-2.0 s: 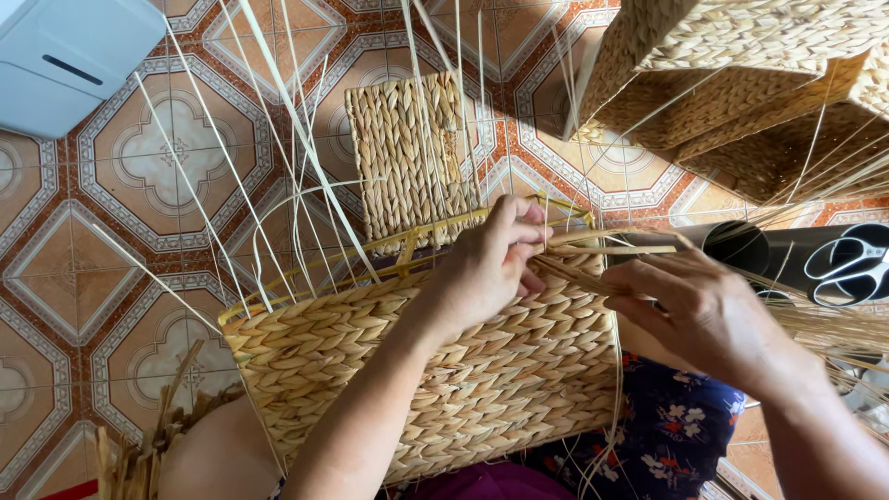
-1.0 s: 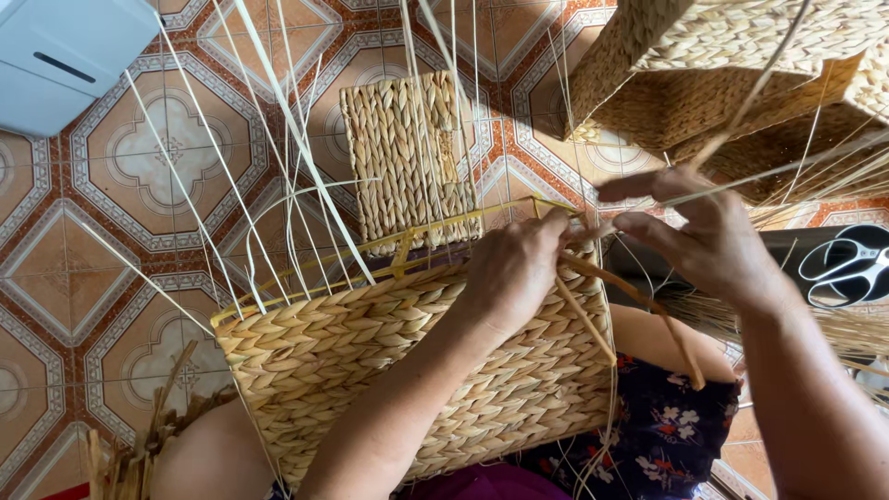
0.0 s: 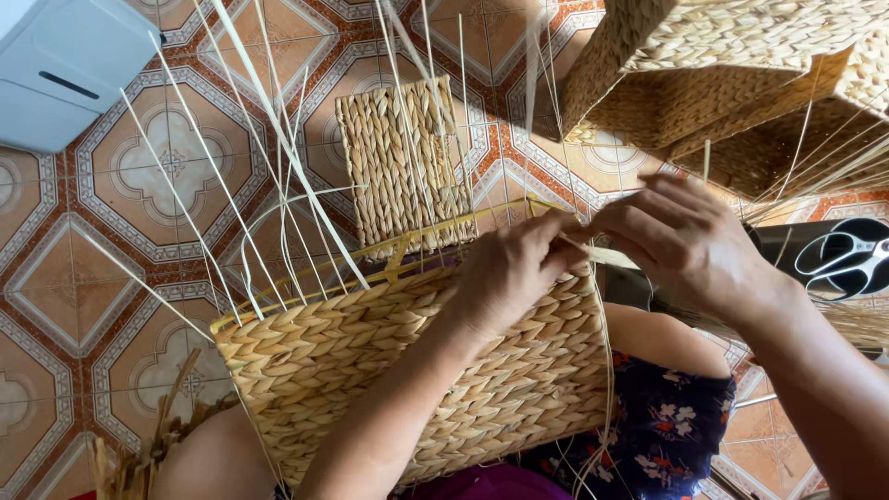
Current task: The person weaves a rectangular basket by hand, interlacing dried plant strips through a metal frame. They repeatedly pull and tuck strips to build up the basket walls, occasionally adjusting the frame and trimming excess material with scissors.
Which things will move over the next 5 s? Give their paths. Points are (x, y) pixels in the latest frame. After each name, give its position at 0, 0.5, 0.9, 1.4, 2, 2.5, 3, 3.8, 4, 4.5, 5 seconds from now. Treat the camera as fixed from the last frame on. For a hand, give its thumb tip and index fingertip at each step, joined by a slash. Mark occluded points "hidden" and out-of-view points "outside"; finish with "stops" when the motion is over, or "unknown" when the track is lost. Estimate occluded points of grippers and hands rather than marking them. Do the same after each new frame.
brownish dried plant strip: (604, 256) (617, 264) (625, 270) (634, 275) (630, 277) (626, 272) (626, 272) (629, 219) (604, 222) (611, 217) (603, 220)
left hand: (576, 247)/(567, 234) (568, 244)/(556, 220) (569, 249)/(560, 229) (568, 250)/(554, 230) (553, 237)/(546, 218) (487, 228)/(491, 214) (500, 246)/(508, 239) (579, 221)/(574, 212) stops
right hand: (602, 241)/(593, 221) (579, 230)/(563, 212) (586, 229)/(585, 205) (579, 226)/(565, 229) (596, 208)/(588, 210) (605, 198)/(603, 197) (617, 175)/(616, 170) (601, 229)/(596, 222) (596, 216)/(585, 210) (594, 234)/(587, 217) (604, 234)/(590, 218)

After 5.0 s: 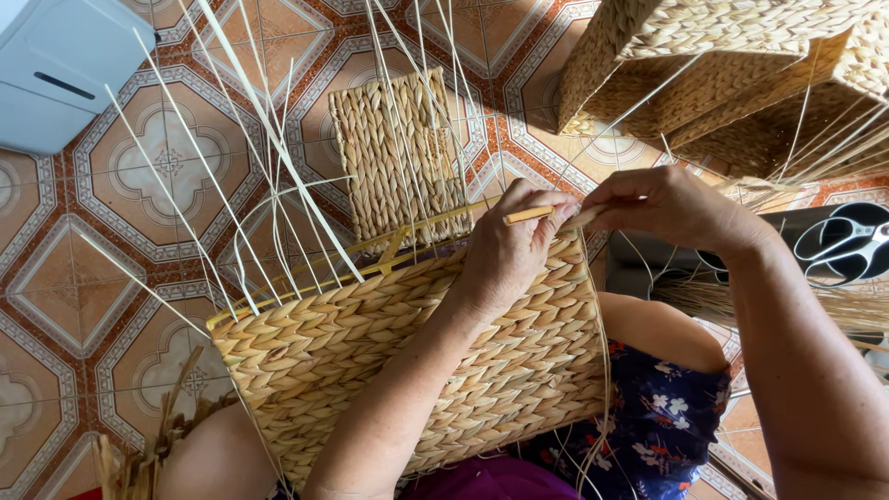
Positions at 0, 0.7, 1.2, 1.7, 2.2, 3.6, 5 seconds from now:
partly woven rectangular basket on metal frame: (417, 353) (418, 354) (420, 355) (420, 358) (425, 361) (426, 382) (423, 364)
brownish dried plant strip: (597, 211) (650, 170) (618, 135) (610, 148) (592, 152) (656, 163) (548, 315)
left hand: (570, 213)/(570, 204) (543, 217)/(550, 202) (534, 229)/(545, 210) (536, 222)/(538, 205) (544, 214)/(539, 206) (593, 216)/(563, 229) (478, 475)/(460, 447)
right hand: (599, 225)/(585, 209) (582, 210)/(578, 192) (582, 208)/(573, 208) (584, 222)/(568, 213) (575, 221)/(550, 222) (595, 188)/(595, 196) (573, 222)/(560, 200)

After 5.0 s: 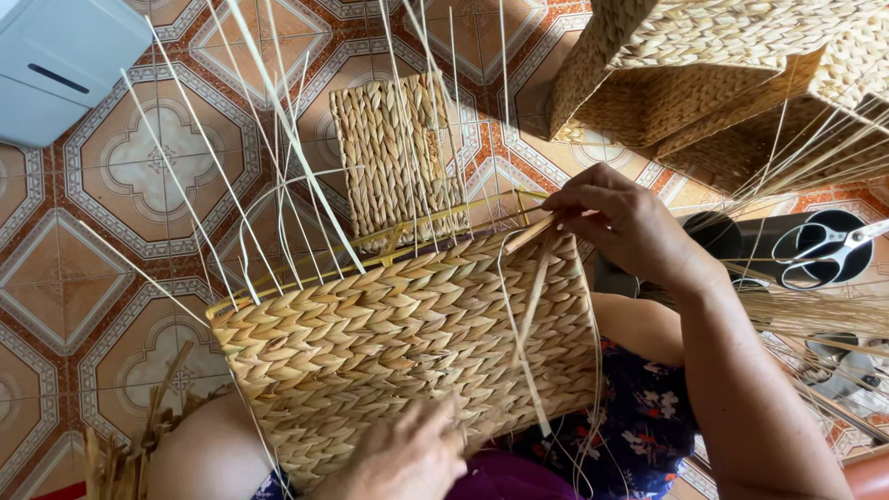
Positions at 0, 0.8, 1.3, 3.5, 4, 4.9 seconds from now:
partly woven rectangular basket on metal frame: (414, 347) (412, 346) (407, 349) (397, 420) (415, 388) (416, 379)
long yellowish dried plant strip: hidden hidden hidden outside (377, 368) (331, 330)
brownish dried plant strip: (531, 306) (485, 355) (468, 371) (469, 385) stops
left hand: (462, 462)/(446, 436) (535, 235)/(532, 215) (524, 238)/(507, 233) outside (508, 264)/(512, 255) (513, 277)/(507, 244)
right hand: (560, 225)/(548, 203) (540, 218)/(537, 207) (544, 214)/(544, 207) unknown

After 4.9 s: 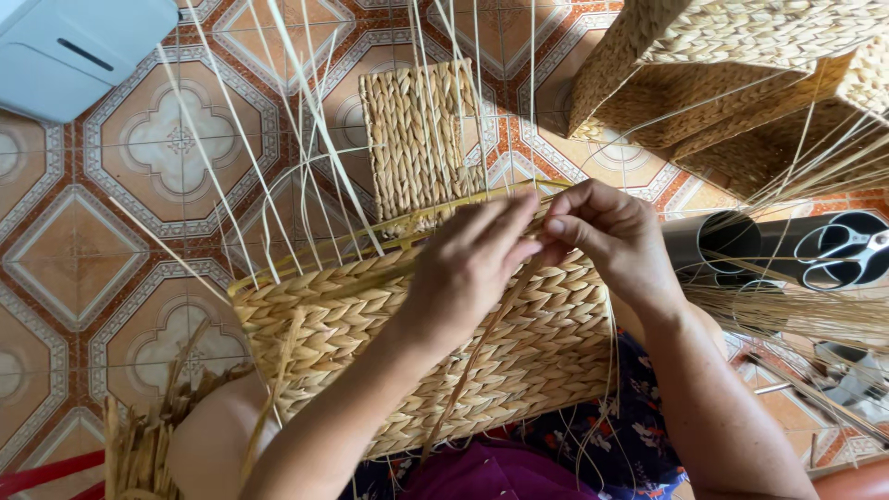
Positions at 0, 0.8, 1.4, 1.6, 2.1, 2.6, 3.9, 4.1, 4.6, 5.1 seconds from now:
long yellowish dried plant strip: (347, 289) (374, 323) (382, 340) (420, 317) (447, 319) (461, 338) (367, 276) (351, 275) (304, 285) (329, 272)
brownish dried plant strip: (479, 340) (477, 370) (417, 408) (406, 348) (481, 312) (485, 227) (477, 293) (478, 300) (480, 302) (480, 282)
left hand: (524, 243)/(521, 209) (558, 213)/(545, 211) (524, 249)/(539, 218) (494, 217)/(504, 230) (539, 201)/(536, 191) (470, 231)/(457, 214) (474, 203)/(497, 179) (458, 248)/(415, 164) (378, 276)/(341, 231) (462, 292)/(436, 232)
right hand: (564, 214)/(558, 212) (584, 223)/(588, 215) (570, 185)/(571, 174) (546, 220)/(543, 206) (553, 197)/(555, 184) (535, 210)/(533, 199) (519, 205)/(516, 194) (509, 220)/(503, 210) (506, 211)/(513, 203) (520, 183)/(523, 186)

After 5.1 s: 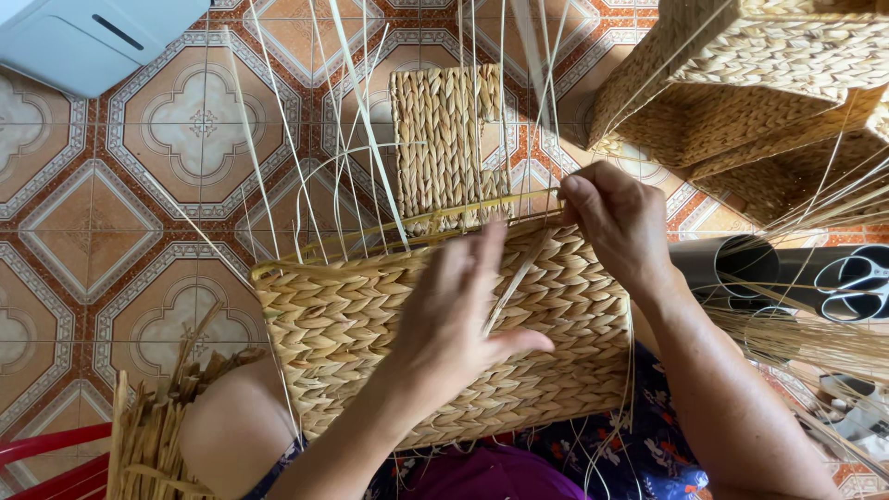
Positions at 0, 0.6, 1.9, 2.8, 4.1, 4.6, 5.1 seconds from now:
long yellowish dried plant strip: (361, 261) (384, 131) (328, 296) (373, 221) (307, 137) (303, 184) (287, 250)
brownish dried plant strip: (511, 285) hidden (341, 272) (311, 224) hidden hidden hidden
left hand: (494, 293)/(479, 231) (524, 217)/(514, 218) (513, 246)/(510, 233) (514, 207)/(516, 200) (420, 263)/(393, 242) (492, 230)/(494, 224) (456, 296)/(437, 263)
right hand: (560, 190)/(562, 193) (539, 215)/(542, 201) (530, 218)/(539, 212) (529, 224)/(532, 212) (495, 236)/(496, 224) (505, 224)/(507, 218) (498, 221)/(503, 215)

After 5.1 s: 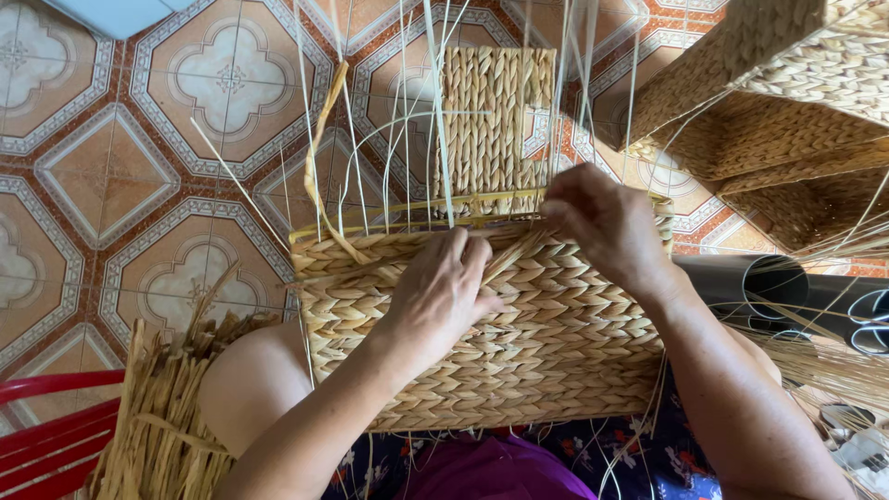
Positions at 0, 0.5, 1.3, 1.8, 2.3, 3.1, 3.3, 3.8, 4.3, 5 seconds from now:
partly woven rectangular basket on metal frame: (483, 317) (488, 326) (485, 326) (487, 323) (484, 323) (486, 325) (489, 326) (486, 326) (491, 320) (506, 317)
long yellowish dried plant strip: (322, 215) (381, 259) (396, 247) (159, 186) (399, 243) (427, 332) (441, 326) (496, 271) (493, 273) (488, 289)
brownish dried plant strip: hidden (355, 233) (334, 290) (322, 299) (316, 283) (453, 209) (487, 271) (525, 267) (500, 215) (509, 217)
left hand: (488, 280)/(473, 245) (319, 330)/(346, 290) (510, 227)/(494, 232) (455, 242)/(443, 202) (446, 251)/(458, 243) (472, 233)/(462, 216) (488, 247)/(486, 234) (503, 241)/(495, 226) (505, 242)/(497, 229) (473, 243)/(476, 233)
right hand: (543, 209)/(548, 204) (513, 238)/(510, 224) (526, 216)/(526, 211) (512, 226)/(507, 217) (509, 219)/(510, 208) (508, 247)/(497, 232) (513, 239)/(512, 232) (509, 223)/(509, 227) (523, 220)/(511, 223) (531, 217)/(521, 219)

